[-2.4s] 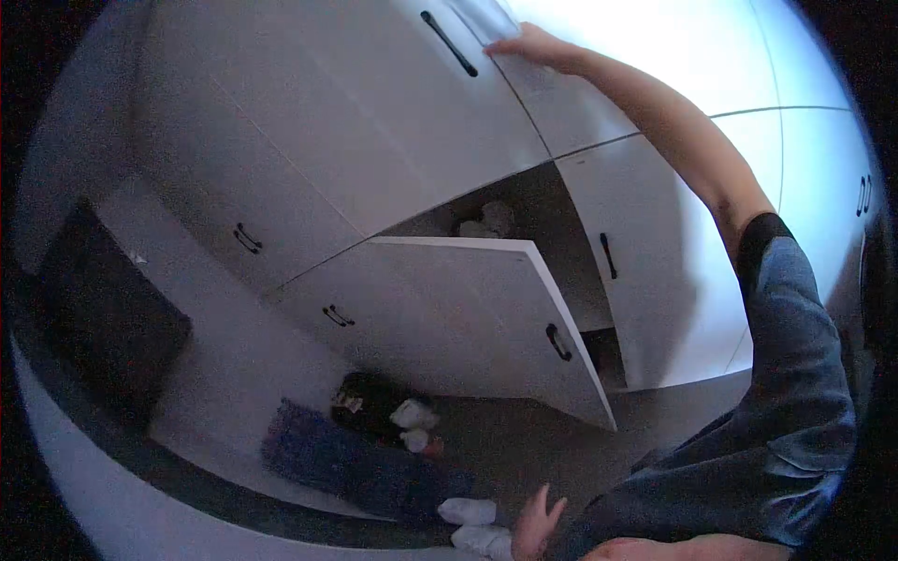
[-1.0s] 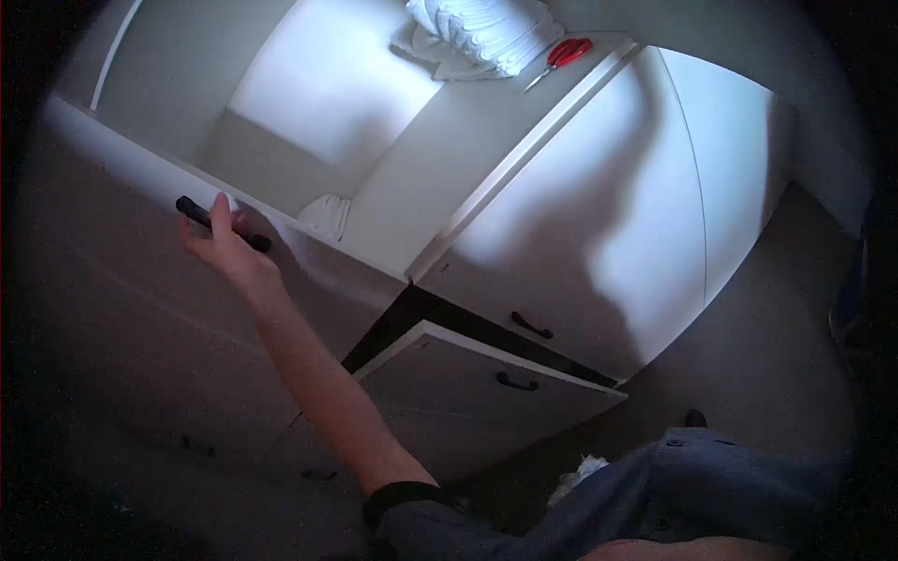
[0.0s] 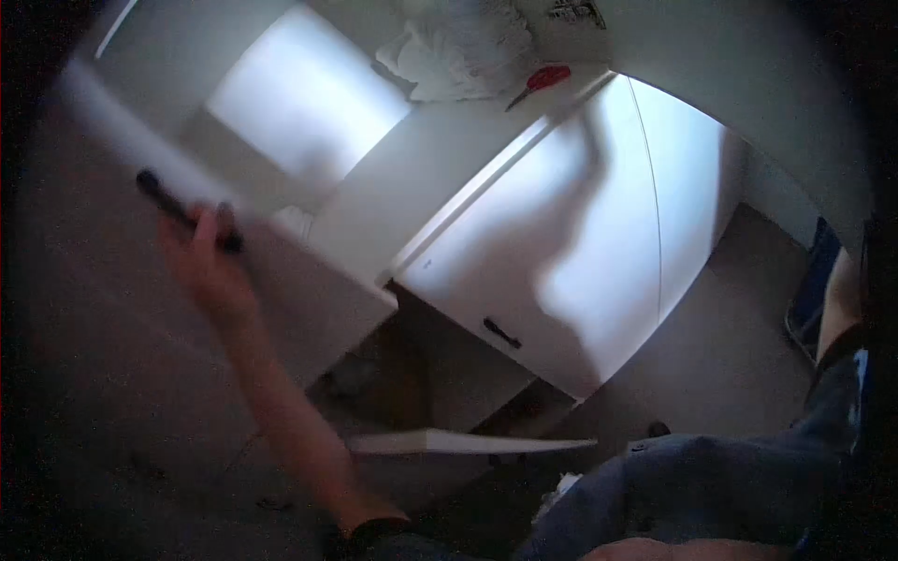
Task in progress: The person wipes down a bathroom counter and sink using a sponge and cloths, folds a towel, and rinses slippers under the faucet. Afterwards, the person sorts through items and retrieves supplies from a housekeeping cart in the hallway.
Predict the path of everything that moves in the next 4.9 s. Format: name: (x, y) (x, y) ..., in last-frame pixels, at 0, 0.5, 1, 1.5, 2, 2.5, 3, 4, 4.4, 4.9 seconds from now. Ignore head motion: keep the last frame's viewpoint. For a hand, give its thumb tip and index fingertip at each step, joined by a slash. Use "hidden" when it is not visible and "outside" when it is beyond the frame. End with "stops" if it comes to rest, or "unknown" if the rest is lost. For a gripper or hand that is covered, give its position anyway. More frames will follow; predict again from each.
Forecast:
wide white drawer with black handle: (189, 259) (172, 298) hidden hidden hidden hidden hidden hidden hidden hidden
long white amenity packets: hidden (405, 252) (757, 329) hidden hidden hidden hidden hidden hidden hidden
left hand: (203, 212)/(191, 195) (273, 416)/(238, 381) (710, 405)/(709, 381) (801, 459)/(816, 446) unknown
right hand: (692, 43)/outside (392, 239)/(309, 184) (727, 380)/(719, 364) unknown

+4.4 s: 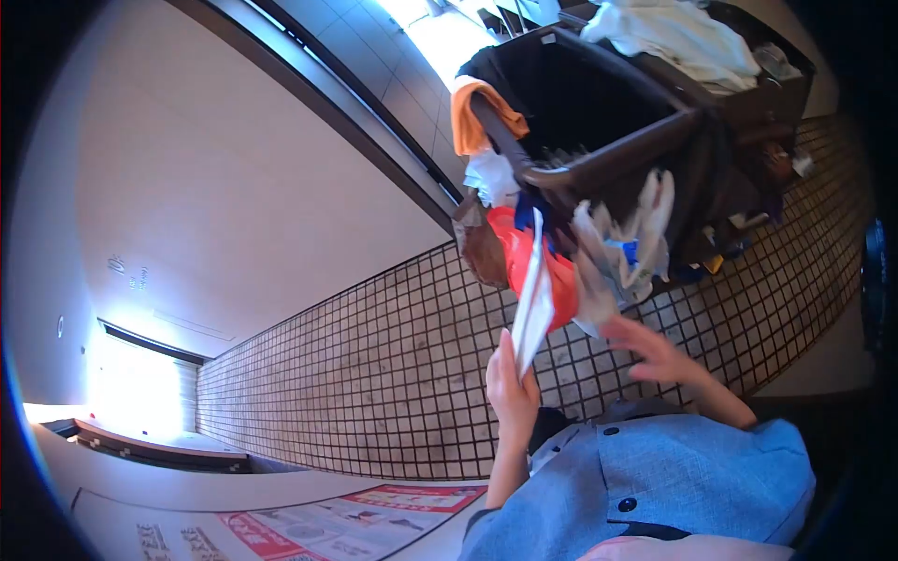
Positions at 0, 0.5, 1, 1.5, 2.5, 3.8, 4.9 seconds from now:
long white amenity packets: (532, 302) (368, 231) (397, 160) (453, 108) (480, 65) (458, 37) (504, 16)
white square towel: hidden hidden hidden hidden (637, 110) (529, 59) (485, 17)
left hand: (526, 357)/(501, 333) (367, 271)/(349, 252) (385, 190)/(384, 173) (433, 122)/(435, 108) (468, 81)/(473, 76) (450, 45)/(454, 44) (488, 11)/(494, 6)
right hand: (629, 376)/(612, 322) (368, 237)/(363, 245) (388, 166)/(389, 167) (429, 113)/(443, 109) (641, 103)/(654, 97) (534, 48)/(545, 56) (495, 10)/(499, 11)

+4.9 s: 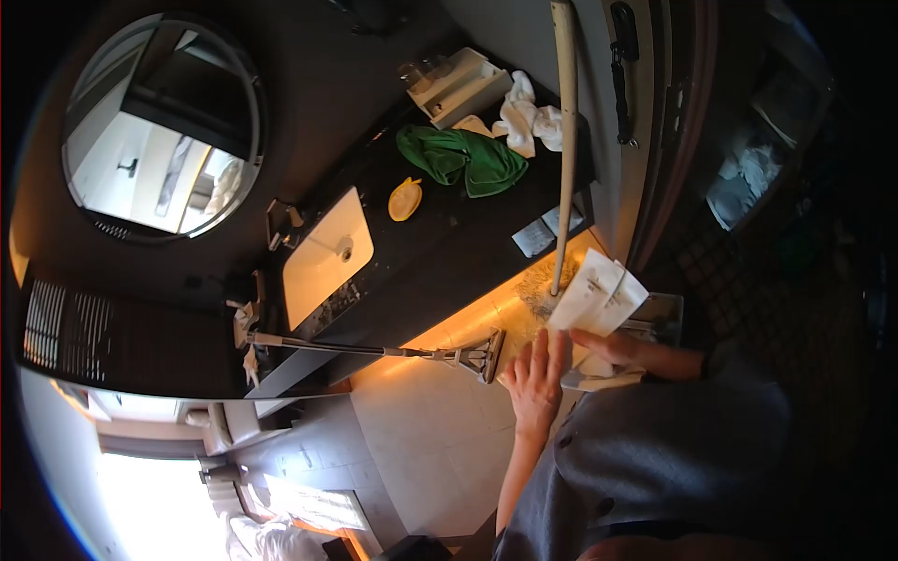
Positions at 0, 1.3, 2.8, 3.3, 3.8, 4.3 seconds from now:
long white amenity packets: (592, 306) (460, 195) (465, 96) stops
white square towel: (600, 369) (427, 232) (446, 202) (445, 197) (442, 191) (431, 211)
green cloth: (463, 157) (463, 157) (428, 141) (420, 150) (403, 137) (350, 157)
left hand: (550, 364)/(555, 333) (398, 208)/(404, 184) (420, 131)/(421, 116) (419, 133)/(408, 115) (391, 133)/(389, 115) (384, 178)/(378, 171)
right hand: (569, 332)/(555, 324) (429, 190)/(436, 200) (447, 191)/(445, 186) (412, 218)/(408, 217) (421, 201)/(417, 198) (432, 198)/(429, 197)

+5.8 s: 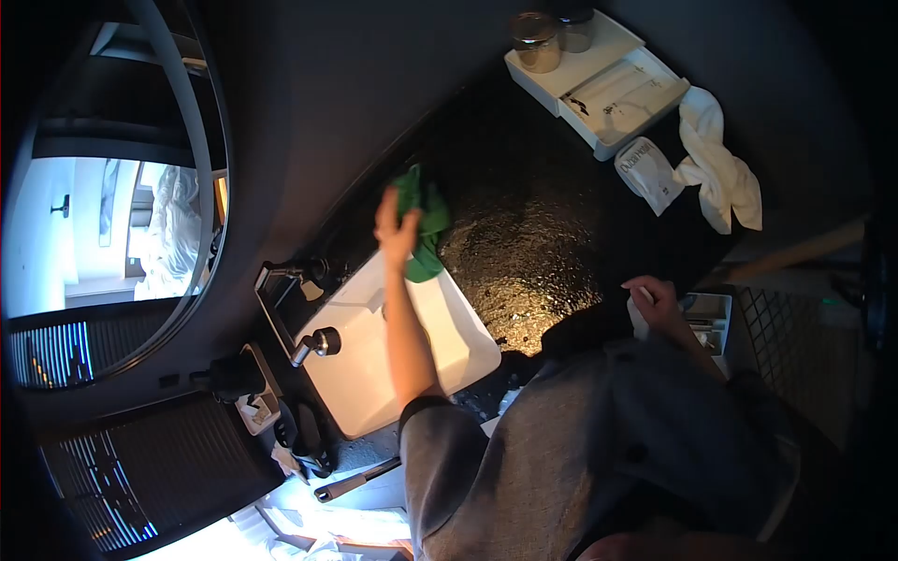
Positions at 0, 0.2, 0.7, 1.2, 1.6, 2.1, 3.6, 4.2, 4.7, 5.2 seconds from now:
white square towel: (638, 316) (640, 315) (716, 315) (704, 326) (612, 315) (621, 301) (622, 281) stops
green cloth: (421, 220) (499, 241) (499, 181) (422, 177) (422, 177) (422, 177) (474, 206) (415, 167) stops
small white pouch: (648, 174) (648, 174) (648, 174) (648, 174) (640, 163) (499, 129) (506, 110) stops
crumpled white cloth: (716, 164) (716, 164) (716, 164) (716, 164) (716, 164) (716, 164) (716, 164) (716, 164) (689, 85) (667, 69)
left hand: (413, 214)/(392, 190) (512, 246)/(488, 214) (513, 175)/(489, 140) (622, 295)/(600, 219) (594, 348)/(598, 326) (606, 333)/(611, 316) (488, 205)/(472, 172) (421, 167)/(393, 149) stops
right hand: (634, 289)/(627, 286) (638, 291)/(631, 288) (748, 289)/(749, 285) (687, 309)/(686, 281) (636, 187)/(654, 148) (495, 153)/(505, 111) (628, 99)/(656, 102) (609, 65)/(637, 71) (686, 75)/(689, 53) (649, 70)/(638, 56)

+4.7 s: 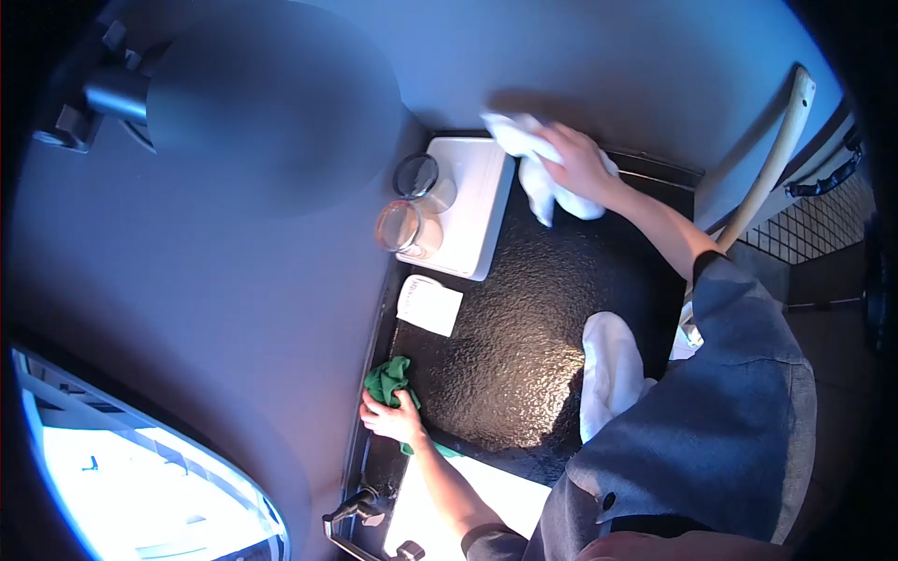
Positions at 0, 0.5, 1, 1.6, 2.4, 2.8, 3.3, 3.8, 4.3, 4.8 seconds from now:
white square towel: (612, 372) (612, 372) (612, 372) (610, 407) (565, 350) (527, 355) (537, 362) (562, 405) (565, 335) (586, 321)
green cloth: (390, 388) (394, 393) (397, 410) stops
crumpled white cloth: (554, 168) (527, 165) (614, 170) stops
left hand: (394, 392)/(364, 393) (394, 393)/(362, 393) (592, 425)/(567, 396) (586, 453)/(576, 430) (476, 447)/(483, 431) (514, 453)/(502, 440) (538, 477)/(531, 466) (459, 519)/(459, 512) (608, 458)/(605, 441) (596, 415)/(592, 411)
right hand: (545, 156)/(533, 132) (513, 172)/(496, 164) (638, 152)/(627, 127) (636, 366)/(617, 356) (646, 230)/(597, 232) (604, 362)/(582, 335) (620, 359)/(614, 363) (659, 271)/(643, 249) (645, 328)/(637, 301) (678, 336)/(674, 333)

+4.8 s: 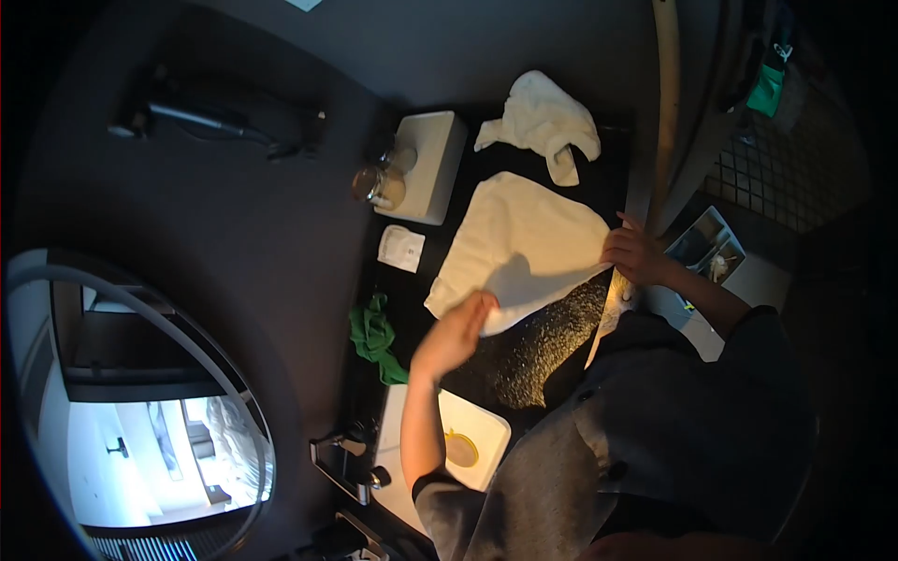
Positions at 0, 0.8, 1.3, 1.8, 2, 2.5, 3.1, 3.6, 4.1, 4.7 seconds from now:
white square towel: (519, 250) (519, 222) (513, 218) (497, 223) (515, 245) (519, 249) (512, 243) (515, 273) (507, 255) (504, 248)
left hand: (489, 306)/(491, 307) (486, 181)/(481, 175) (478, 184)/(469, 175) (469, 299)/(459, 268) (458, 323)/(464, 303) (472, 306)/(466, 282) (489, 300)/(487, 280) (504, 326)/(498, 305) (498, 308)/(511, 316) (501, 322)/(497, 294)
right hand: (616, 265)/(608, 259) (622, 197)/(614, 197) (562, 244)/(541, 224) (572, 210)/(549, 209) (594, 225)/(575, 225) (586, 211)/(581, 211) (561, 217)/(556, 213) (491, 259)/(477, 232) (491, 238)/(475, 221) (528, 311)/(509, 292)

